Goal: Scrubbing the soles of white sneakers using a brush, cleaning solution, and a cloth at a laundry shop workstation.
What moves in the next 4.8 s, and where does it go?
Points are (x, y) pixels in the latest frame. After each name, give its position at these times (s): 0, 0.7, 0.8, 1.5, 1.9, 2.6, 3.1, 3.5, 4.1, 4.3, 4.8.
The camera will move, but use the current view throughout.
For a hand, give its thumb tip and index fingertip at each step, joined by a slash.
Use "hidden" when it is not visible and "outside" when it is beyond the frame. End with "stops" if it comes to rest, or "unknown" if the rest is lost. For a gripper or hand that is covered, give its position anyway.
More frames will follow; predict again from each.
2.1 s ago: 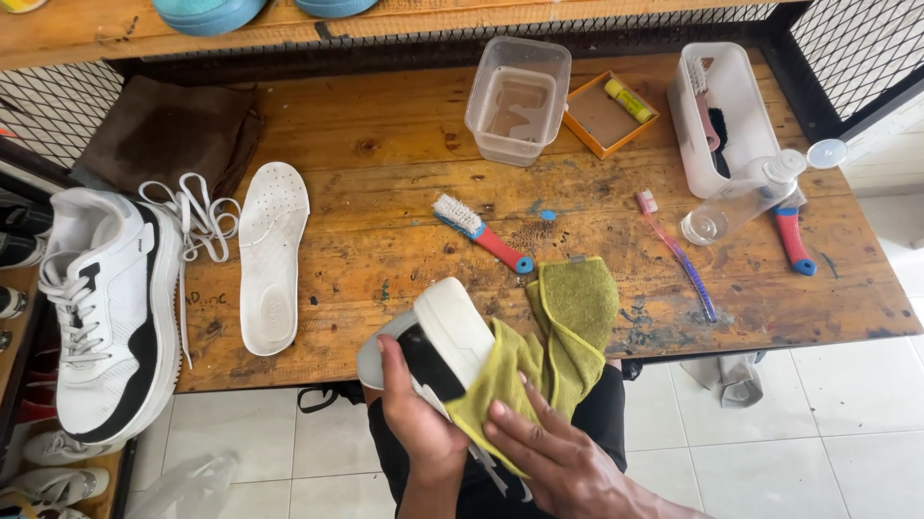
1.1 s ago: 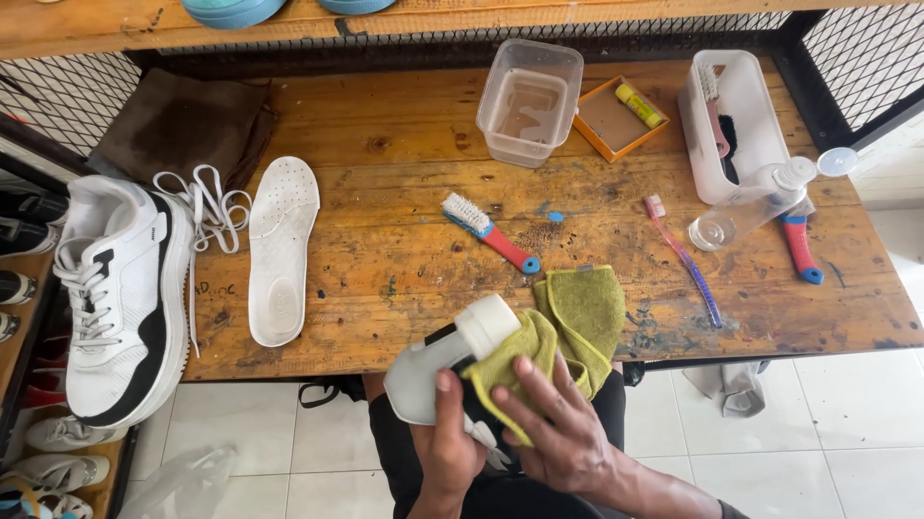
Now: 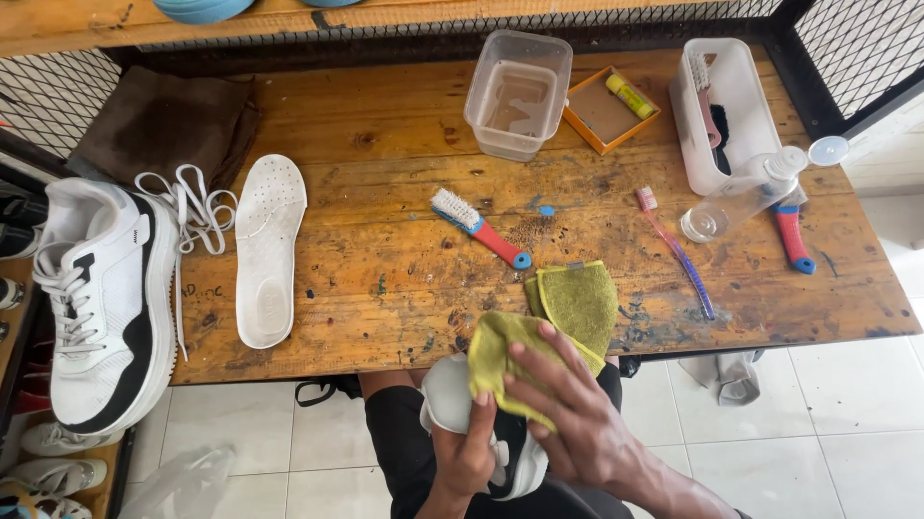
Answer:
white and black unlaced sneaker: (484, 418) (492, 422) (495, 429) (499, 422) (471, 406) (470, 381) (482, 379) (492, 373) (413, 300) (408, 291) (404, 289)
olive green cloth: (549, 334) (555, 333) (556, 336) (599, 302) (588, 296) (597, 276) (597, 276) (597, 276) (613, 266) (653, 232) (646, 227)
left hand: (490, 402)/(474, 359) (469, 398)/(462, 363) (466, 402)/(446, 363) (455, 400)/(443, 367) (432, 409)/(419, 363) (407, 285)/(452, 280) (455, 319)/(450, 330) (468, 321)/(467, 299) (397, 211)/(404, 232) (403, 194)/(405, 221) (377, 192)/(386, 222)
right hand: (541, 426)/(509, 384) (569, 393)/(532, 328) (571, 411)/(522, 369) (733, 169)/(692, 209) (590, 221)/(622, 168) (507, 474)/(521, 351) (530, 423)/(519, 339) (555, 365)/(509, 348) (577, 336)/(578, 324) (635, 291)/(635, 281) (626, 296)/(632, 281)

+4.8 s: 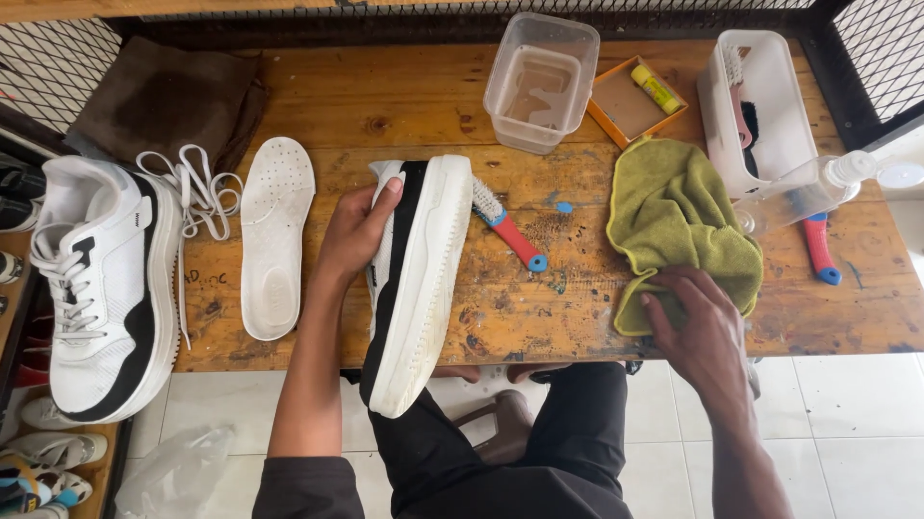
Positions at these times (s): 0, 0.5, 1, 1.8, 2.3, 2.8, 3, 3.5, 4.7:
white and black unlaced sneaker: (414, 281) (423, 284) (421, 284) (445, 276) (444, 277) (449, 274) (446, 277) (441, 280) (435, 280)
olive green cloth: (679, 231) (694, 241) stops
red and blue scrub brush: (502, 226) (502, 226) (509, 221) (557, 66) (544, 89) (551, 89) (548, 89) (563, 75) (567, 77)
left hand: (392, 180)/(398, 211) (399, 291)/(388, 247) (444, 393)/(378, 339) (419, 407)/(431, 329) (336, 181)/(394, 186) (354, 149)/(394, 163) (358, 151)/(396, 163) (352, 154)/(394, 164) (349, 158)/(391, 164)
right hand: (645, 298)/(652, 283) (588, 277)/(593, 255) (519, 236)/(529, 232) (592, 83)/(579, 76) (556, 111)/(549, 102) (557, 102)/(557, 100) (559, 104)/(556, 96) (571, 91)/(567, 86) (573, 99)/(566, 89)

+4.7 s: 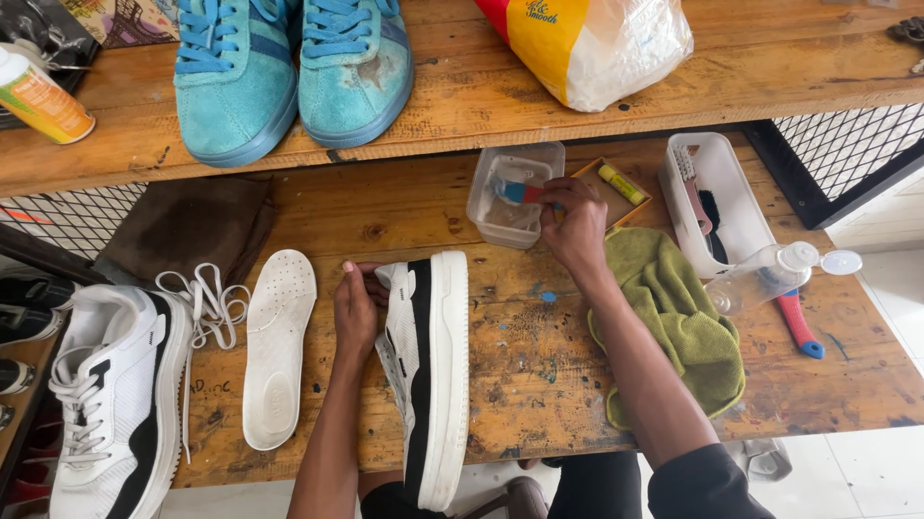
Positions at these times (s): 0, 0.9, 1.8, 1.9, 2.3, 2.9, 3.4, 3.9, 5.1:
red and blue scrub brush: (528, 195) (529, 192) (526, 196) (527, 196) (541, 173) (544, 172) (523, 197) (521, 192) (515, 187)
right hand: (542, 203)/(535, 196) (540, 206)/(540, 192) (546, 205)/(544, 191) (545, 205)/(544, 189) (569, 170)/(563, 165) (572, 168)/(567, 163) (530, 211)/(515, 198) (536, 205)/(522, 192) (524, 202)/(513, 192)

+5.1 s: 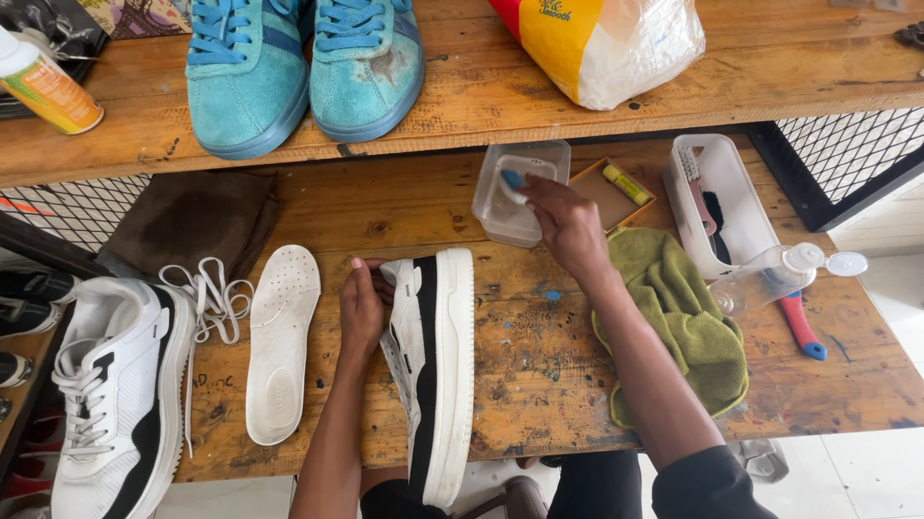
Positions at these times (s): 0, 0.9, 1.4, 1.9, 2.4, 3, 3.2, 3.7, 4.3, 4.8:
red and blue scrub brush: (521, 186) (542, 172) (542, 172) (545, 171) (550, 167) (538, 196) (534, 201) (539, 200) (558, 183) (557, 182)
right hand: (530, 201)/(520, 191) (564, 175)/(558, 165) (570, 173)/(562, 164) (575, 172)/(567, 166) (580, 172)/(572, 166) (566, 176)/(556, 173) (559, 180)/(550, 177) (569, 175)/(559, 174) (585, 169)/(594, 156) (582, 173)/(582, 165)

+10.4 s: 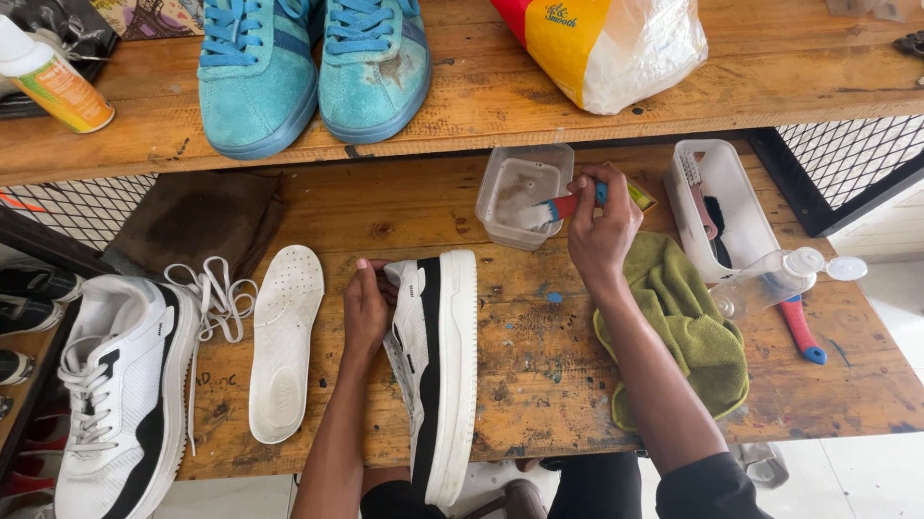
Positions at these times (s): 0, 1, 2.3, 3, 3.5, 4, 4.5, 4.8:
white and black unlaced sneaker: (435, 375) (435, 374) (440, 371) (478, 355) (464, 381) (435, 371) outside (509, 480)
red and blue scrub brush: (563, 206) (562, 205) (536, 248) (548, 345) (553, 367) (575, 386) (608, 489) (590, 399)
left hand: (357, 263)/(393, 263) (357, 262)/(393, 263) (469, 499)/(407, 426) (501, 493)/(476, 446) (468, 428)/(460, 379) (478, 441)/(465, 380) (508, 429)/(551, 410) (506, 434)/(550, 429)
right hand: (589, 174)/(584, 170) (587, 174)/(582, 172) (532, 267)/(528, 243) (515, 358)/(521, 345) (513, 397)/(523, 362) (540, 452)/(554, 389) (584, 485)/(550, 465) (576, 414)/(565, 372)

